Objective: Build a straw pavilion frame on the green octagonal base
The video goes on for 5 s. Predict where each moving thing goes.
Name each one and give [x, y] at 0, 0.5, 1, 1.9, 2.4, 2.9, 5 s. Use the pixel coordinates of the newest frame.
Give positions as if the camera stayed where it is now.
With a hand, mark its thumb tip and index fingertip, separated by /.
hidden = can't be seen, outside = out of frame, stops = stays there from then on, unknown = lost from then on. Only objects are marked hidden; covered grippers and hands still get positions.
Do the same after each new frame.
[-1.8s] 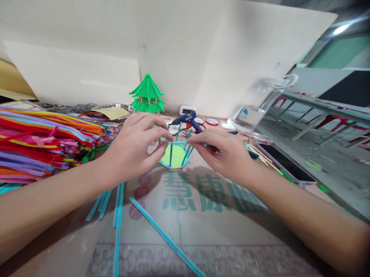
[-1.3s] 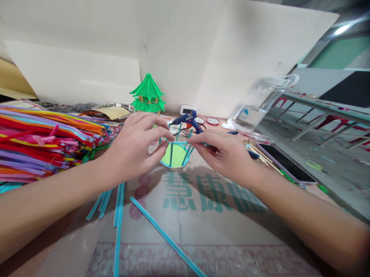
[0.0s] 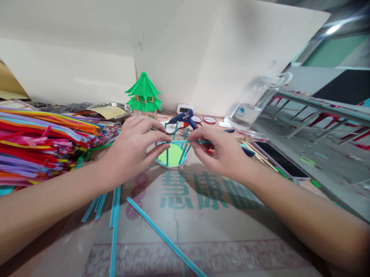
long light-blue pipe cleaner: [194, 142] [196, 143] [200, 144] [197, 147] [226, 135] [277, 91] [200, 133]
scissors with red and yellow handles: [209, 150] [209, 150] [209, 150] [209, 150] [214, 151] [232, 124] [208, 166]
left hand: [167, 145]/[169, 141] [167, 145]/[169, 142] [178, 153]/[188, 140] [185, 148]/[178, 154] [163, 123]/[162, 125] [151, 91]/[145, 106] [170, 137]/[164, 139]
right hand: [195, 144]/[189, 144] [192, 146]/[188, 145] [195, 145]/[191, 147] [210, 134]/[206, 134] [214, 154]/[205, 144] [222, 127]/[218, 113] [183, 176]/[182, 156]

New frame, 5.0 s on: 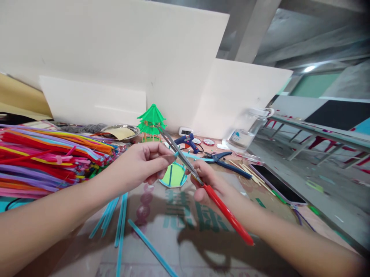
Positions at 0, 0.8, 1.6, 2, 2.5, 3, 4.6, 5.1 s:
long light-blue pipe cleaner: [199, 158] [209, 182] stops
short light-blue pipe cleaner piece: hidden [157, 130] [161, 135] [162, 136] [156, 129] [153, 129] [167, 167] [162, 150]
scissors with red and yellow handles: [205, 187] [216, 173] [210, 167] stops
dark blue hot glue gun: [185, 140] [185, 140] [185, 140] [185, 140] [184, 140] [203, 126] hidden hidden
left hand: [176, 161]/[171, 162] [165, 131]/[156, 141] [164, 141]/[161, 143] [162, 140]/[158, 145] [160, 138]/[153, 142] [159, 138]/[156, 137] [172, 170]/[170, 166] [163, 149]/[161, 157]
right hand: [186, 194]/[185, 177] [214, 175]/[215, 170] [214, 188]/[216, 192] [208, 150]/[208, 149] [183, 148]/[186, 148] [196, 133]/[194, 133] unknown

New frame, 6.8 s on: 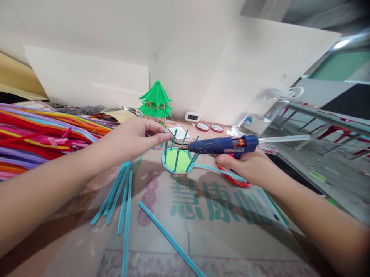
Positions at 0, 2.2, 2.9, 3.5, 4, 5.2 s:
short light-blue pipe cleaner piece: [166, 132] [164, 125] [167, 122] [192, 141] [187, 152] [186, 147]
dark blue hot glue gun: [224, 145] [232, 108] [192, 124] stops
left hand: [174, 137]/[169, 144] [170, 130]/[168, 136] [164, 125]/[166, 125] [182, 154]/[188, 138] [184, 154]/[189, 139] [181, 156]/[181, 156]
right hand: [211, 154]/[222, 167] [222, 116]/[219, 122] [197, 129]/[200, 126] [203, 145]/[195, 147] [198, 161]/[189, 160] [197, 143]/[192, 148]

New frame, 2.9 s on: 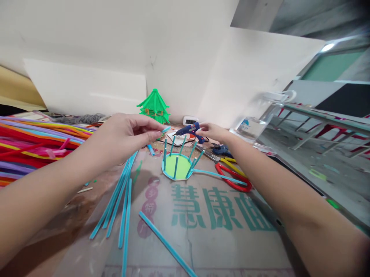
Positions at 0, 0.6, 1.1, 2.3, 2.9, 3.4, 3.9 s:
short light-blue pipe cleaner piece: [165, 131] [190, 150] [186, 160] [184, 155] stops
left hand: [162, 133]/[164, 133] [181, 162]/[186, 146] [183, 162]/[187, 147] [180, 163]/[180, 163] stops
right hand: [195, 134]/[198, 130] [201, 154]/[193, 156] [197, 169]/[188, 168] [195, 150]/[191, 155] [195, 151]/[191, 155] [193, 152]/[190, 154] [193, 154]/[188, 156]

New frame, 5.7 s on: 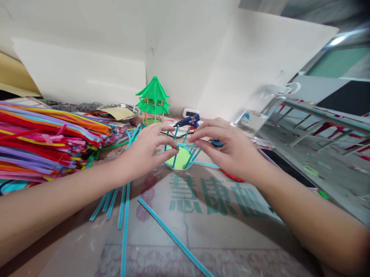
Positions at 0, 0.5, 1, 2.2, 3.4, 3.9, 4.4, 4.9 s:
left hand: [177, 150]/[177, 150] [177, 150]/[176, 151] [178, 150]/[178, 151] [173, 141]/[177, 137] [179, 133]/[183, 137] unknown
right hand: [197, 140]/[189, 144] [197, 144]/[197, 149] [188, 150]/[190, 145] [219, 113]/[212, 119] [203, 178]/[206, 181] [196, 195]/[197, 194] [196, 193]/[197, 194] [194, 192]/[196, 192]

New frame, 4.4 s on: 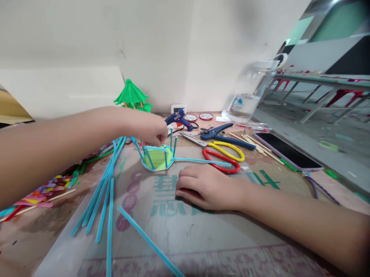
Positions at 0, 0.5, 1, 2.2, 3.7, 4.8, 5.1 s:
left hand: [162, 141]/[160, 140] [53, 24]/[74, 47] [109, 123]/[122, 122] [153, 158]/[158, 163] [149, 153]/[152, 137] [147, 152]/[150, 142] [147, 150]/[150, 142]
right hand: [176, 194]/[181, 194] [176, 192]/[180, 192] [146, 136]/[146, 128] [152, 148]/[150, 149] [172, 135]/[171, 138] [160, 144]/[161, 144] [160, 147]/[157, 146]

